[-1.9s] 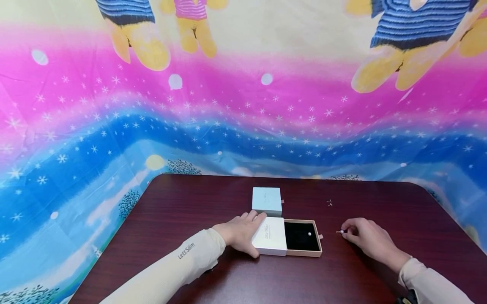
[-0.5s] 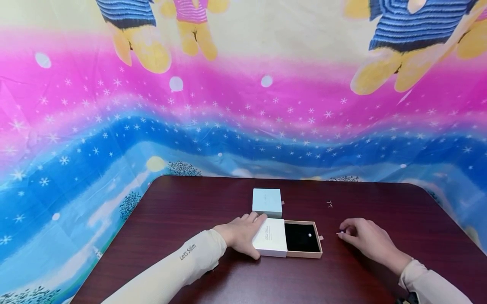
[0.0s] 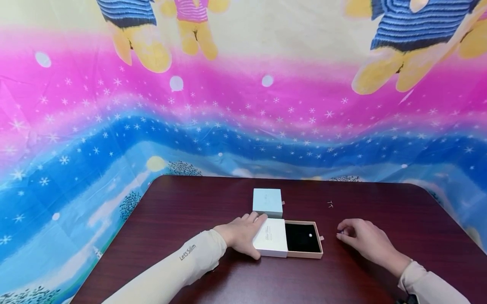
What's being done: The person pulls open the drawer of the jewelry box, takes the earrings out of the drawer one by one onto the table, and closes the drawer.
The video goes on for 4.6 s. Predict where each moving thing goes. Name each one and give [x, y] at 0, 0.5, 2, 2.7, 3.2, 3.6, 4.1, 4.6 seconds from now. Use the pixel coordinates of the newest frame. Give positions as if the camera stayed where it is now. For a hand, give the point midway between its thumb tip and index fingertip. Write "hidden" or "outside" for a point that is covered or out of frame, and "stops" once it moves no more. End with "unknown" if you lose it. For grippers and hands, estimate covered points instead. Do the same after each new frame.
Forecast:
right hand: [340, 235] [336, 236] [329, 238] [325, 239] [321, 237] [318, 236] [315, 237] [313, 237]

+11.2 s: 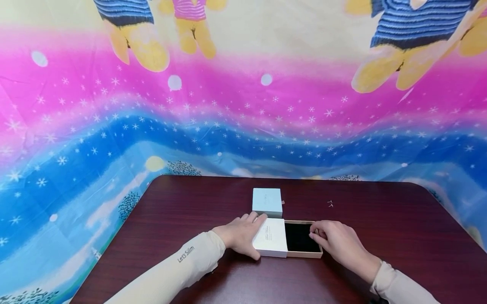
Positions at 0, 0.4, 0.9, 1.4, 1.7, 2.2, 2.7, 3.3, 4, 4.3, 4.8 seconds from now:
pearl stud earring: [311, 234] [313, 234] [314, 234] [317, 233] [320, 234] [321, 236] [325, 234] [330, 234] [335, 235] [337, 236] [339, 235]
right hand: [313, 236] [315, 236] [317, 236] [319, 236] [321, 237] [324, 238] [328, 237] [332, 235] [337, 237] [339, 238] [342, 239]

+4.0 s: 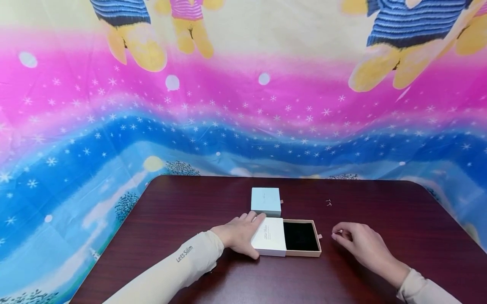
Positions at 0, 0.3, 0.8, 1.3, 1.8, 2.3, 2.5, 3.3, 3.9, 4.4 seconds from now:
right hand: [335, 236] [337, 236] [340, 237] [340, 237] [338, 236] [342, 237] stops

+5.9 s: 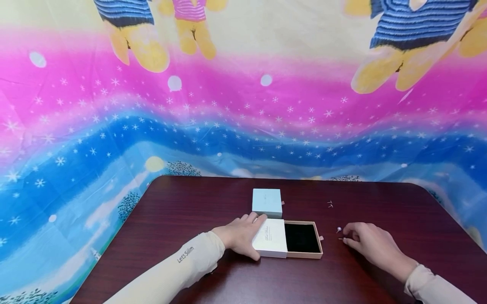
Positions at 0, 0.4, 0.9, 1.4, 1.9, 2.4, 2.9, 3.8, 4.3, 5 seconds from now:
right hand: [346, 240] [345, 239] [343, 238] [340, 240] [336, 241] [331, 243] [328, 243] [323, 242] stops

